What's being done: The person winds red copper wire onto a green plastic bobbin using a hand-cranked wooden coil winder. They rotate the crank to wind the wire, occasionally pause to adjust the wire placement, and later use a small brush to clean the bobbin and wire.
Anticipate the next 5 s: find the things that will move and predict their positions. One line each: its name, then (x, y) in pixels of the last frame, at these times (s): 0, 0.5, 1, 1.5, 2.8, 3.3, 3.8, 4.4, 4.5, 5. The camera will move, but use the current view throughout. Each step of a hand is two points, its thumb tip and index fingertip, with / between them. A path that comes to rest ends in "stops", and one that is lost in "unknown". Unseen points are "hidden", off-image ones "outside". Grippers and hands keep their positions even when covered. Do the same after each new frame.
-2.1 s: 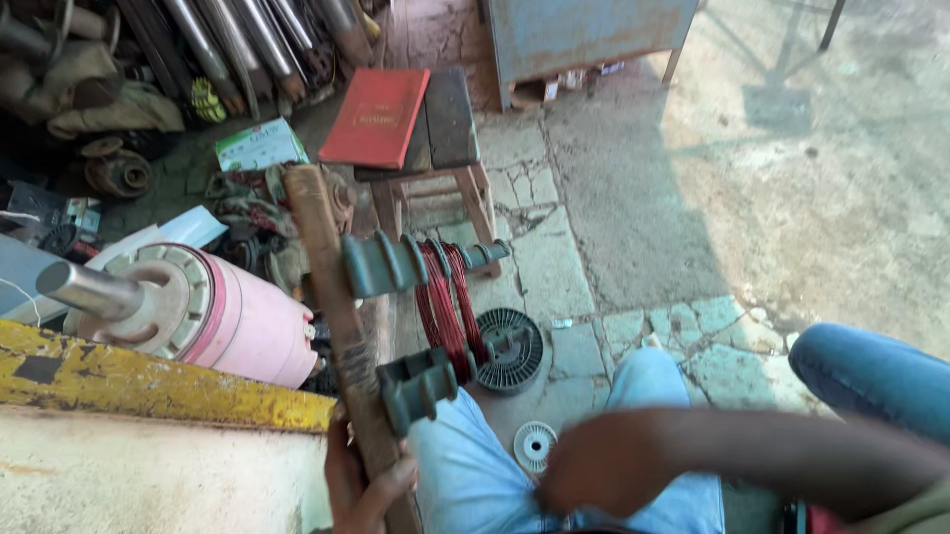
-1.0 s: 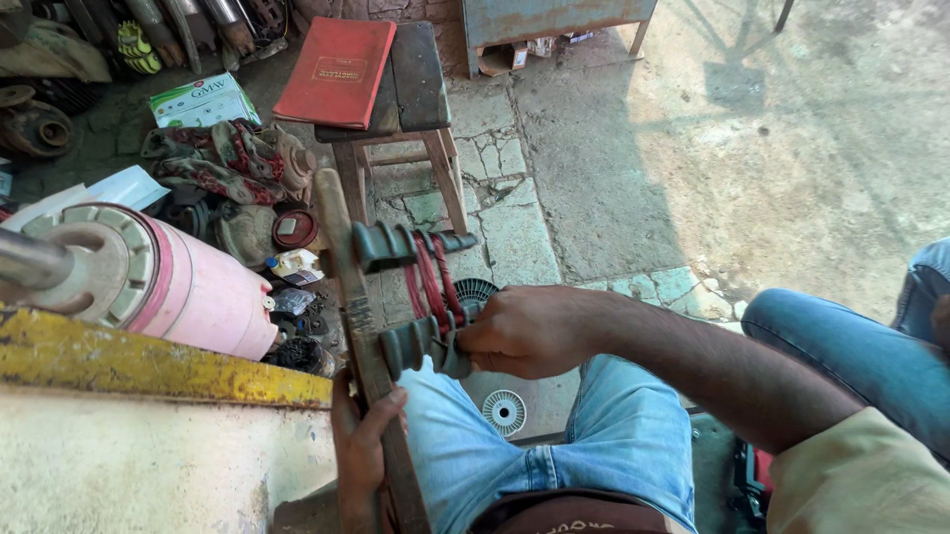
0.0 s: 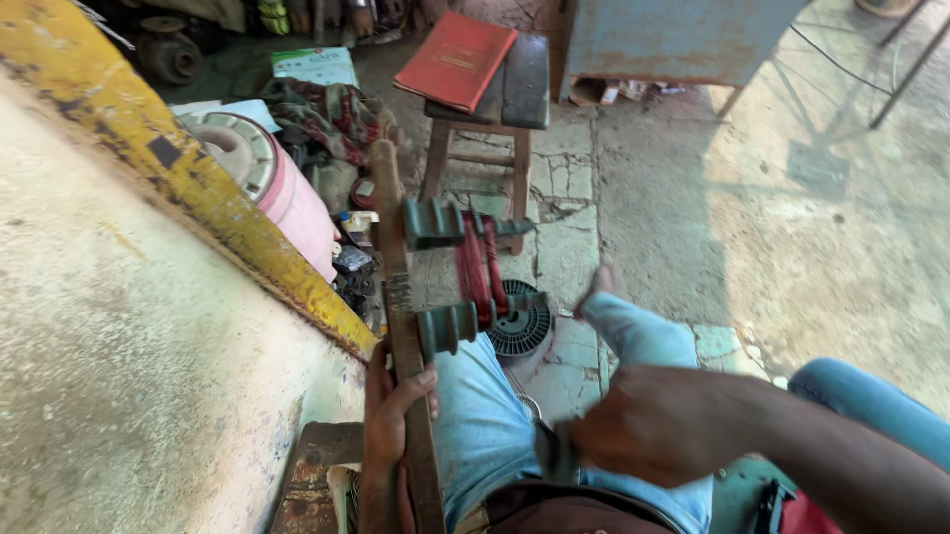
wooden coil winder with green stepped formers and red wire: (416, 285) (481, 304) (415, 270) (487, 300) (451, 302) (455, 299) (435, 286) (455, 308) (435, 291) (470, 319)
small dark rag: (557, 449) (633, 124) (620, 177) (609, 220) (491, 471) (627, 345) hidden hidden hidden hidden
left hand: (428, 373)/(415, 339) (471, 413)/(437, 352) (420, 391)/(404, 337) (475, 402)/(441, 344) (452, 419)/(433, 351) (455, 393)/(434, 350) (438, 400)/(419, 347) (439, 394)/(430, 355) (433, 400)/(422, 354) (440, 398)/(441, 365)
right hand: (592, 472)/(612, 459) (667, 152)/(647, 138) (552, 514)/(552, 501) (645, 230)/(629, 234) (518, 465)/(525, 465) (674, 336)/(657, 334) (537, 477)/(530, 468) (514, 400)/(508, 401) (529, 485)/(525, 487) (543, 264)/(532, 265)

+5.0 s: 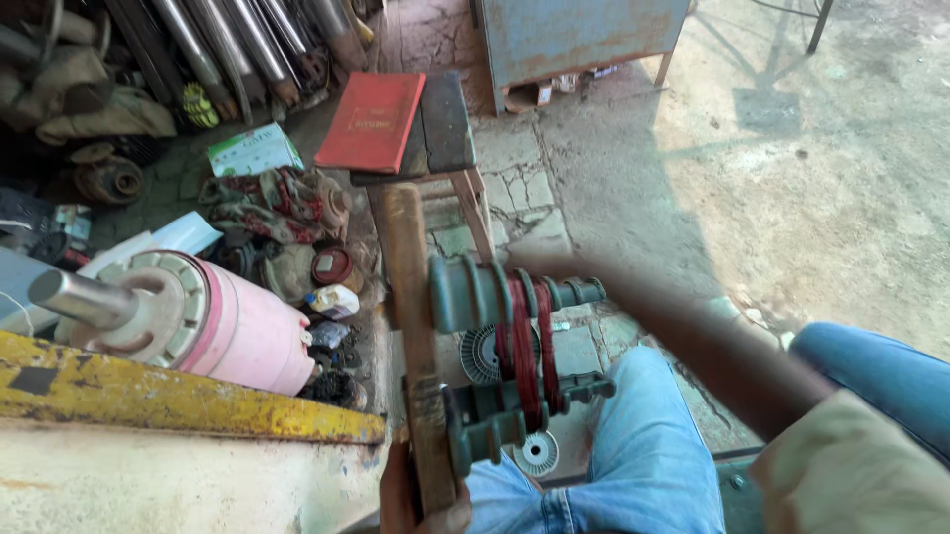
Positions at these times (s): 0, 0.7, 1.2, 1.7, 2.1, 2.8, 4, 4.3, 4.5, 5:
wooden coil winder with green stepped formers and red wire: (442, 371) (423, 368) (447, 367) (447, 363) (438, 369) (482, 376) (445, 354) (472, 374) (416, 352) (462, 364)
small dark rag: hidden hidden (496, 246) (513, 202) (508, 275) (537, 132) (595, 448) (555, 497) (528, 529) (521, 223)
left hand: (427, 465)/(427, 424) (433, 466)/(419, 422) (436, 469)/(424, 422) (459, 491)/(435, 421) (452, 480)/(430, 417) (473, 477)/(458, 418) (456, 473)/(434, 414) (462, 457)/(448, 408) (436, 466)/(419, 415) (445, 446)/(440, 409)
right hand: (495, 300)/(486, 303) (497, 393)/(470, 399) (509, 270)/(465, 280) (552, 237)/(519, 240) (510, 302)/(498, 304) (554, 161)/(559, 163) (650, 430)/(627, 433) (510, 338)/(511, 338) outside/(562, 533) (526, 254)/(532, 259)

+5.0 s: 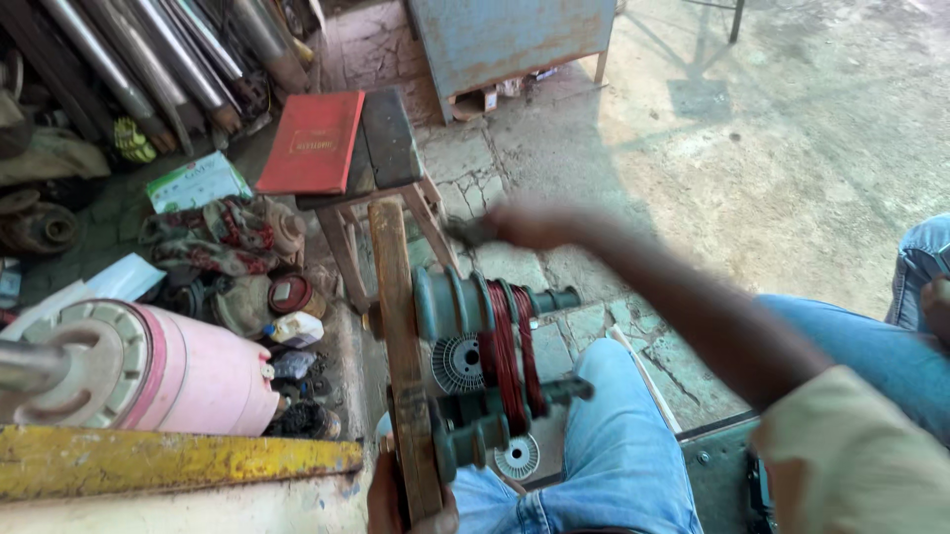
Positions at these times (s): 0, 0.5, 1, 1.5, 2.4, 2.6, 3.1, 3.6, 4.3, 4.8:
wooden coil winder with green stepped formers and red wire: (427, 378) (405, 371) (371, 377) (404, 392) (370, 380) (379, 377) (390, 380) (423, 378) (382, 342) (103, 203)
small dark rag: (468, 231) (568, 381) (511, 522) outside outside (550, 513) (477, 487) (463, 191) hidden hidden
left hand: (416, 463)/(411, 426) (426, 487)/(401, 428) (398, 479)/(373, 431) (405, 466)/(382, 421) (393, 480)/(373, 437) (407, 487)/(385, 435) (407, 472)/(383, 429) (441, 500)/(406, 426) (407, 473)/(388, 409) (254, 504)/(71, 294)
right hand: (475, 261)/(482, 266) (619, 369)/(605, 363) outside/(561, 519) (462, 396)/(476, 393) outside (609, 511)/(614, 492) (503, 479)/(513, 469) (478, 220)/(475, 225) (484, 388)/(460, 347) (409, 239)/(435, 225)

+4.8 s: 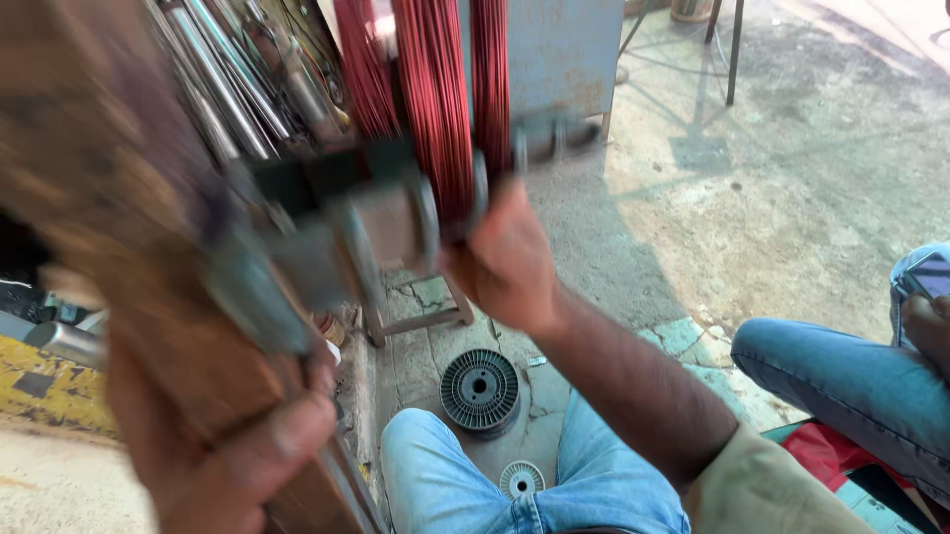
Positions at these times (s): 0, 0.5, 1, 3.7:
wooden coil winder with green stepped formers and red wire: (223, 193) (96, 371) (176, 384) (628, 419)
left hand: (297, 413)/(187, 260) (49, 358)/outside (323, 395)/(250, 327) (519, 411)/(515, 405)
right hand: (424, 247)/(443, 232) outside/(247, 82) (193, 205)/(207, 192) (920, 286)/(932, 264)

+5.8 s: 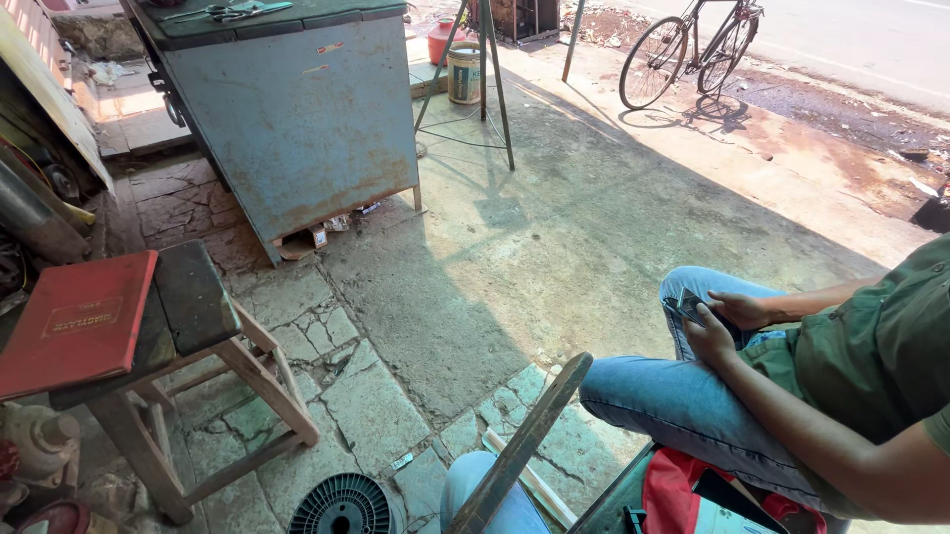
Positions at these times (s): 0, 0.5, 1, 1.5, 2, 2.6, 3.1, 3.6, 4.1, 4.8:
small dark rag: hidden hidden hidden hidden (334, 485) (669, 505) hidden hidden hidden hidden
right hand: (677, 297)/(678, 282) (663, 305)/(663, 291) outside outside (340, 466)/(330, 473) (668, 512)/(669, 496) outside/(470, 532) outside outside outside

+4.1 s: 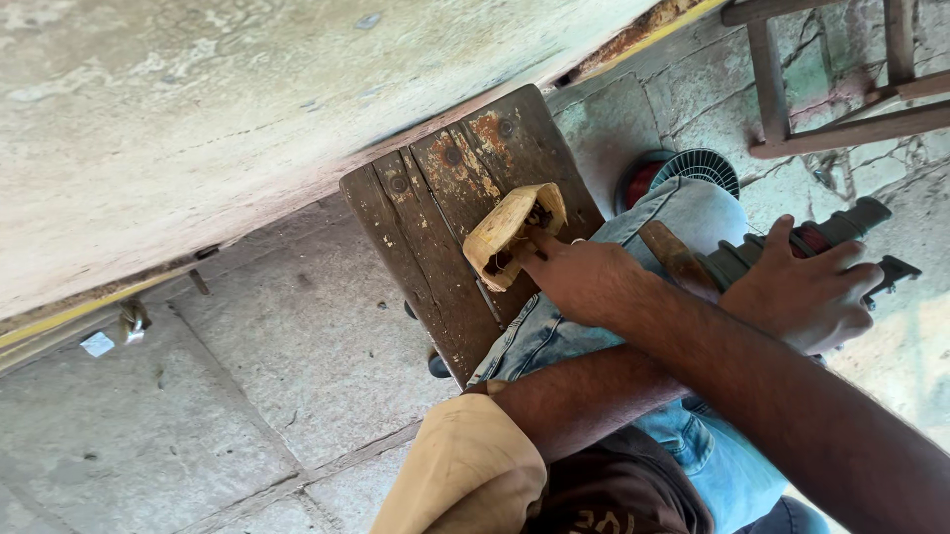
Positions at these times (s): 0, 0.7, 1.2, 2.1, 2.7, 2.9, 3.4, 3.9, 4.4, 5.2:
wooden coil winder with green stepped formers and red wire: (764, 274) (760, 282) (760, 283) (777, 274) (769, 274) (765, 273) (766, 272) (763, 271) (756, 266) (762, 343)
small beige plastic container: (514, 234) (515, 240) (514, 242) (537, 242) (533, 248) (532, 247) (531, 247) (531, 244) (529, 242) (538, 247)
left hand: (857, 326)/(858, 307) (847, 338)/(849, 324) (849, 338)/(849, 328) (891, 330)/(893, 313) (888, 330)/(890, 312) (893, 328)/(895, 309) (885, 331)/(885, 313) (880, 326)/(880, 311) (853, 321)/(857, 307) (785, 302)/(793, 289)
right hand: (564, 288)/(526, 247) (546, 286)/(524, 253) (570, 275)/(547, 251) (585, 265)/(572, 239) (585, 271)/(573, 249) (583, 273)/(582, 260) (580, 273)/(576, 253) (578, 270)/(572, 247) (581, 262)/(573, 248) (893, 340)/(898, 325)

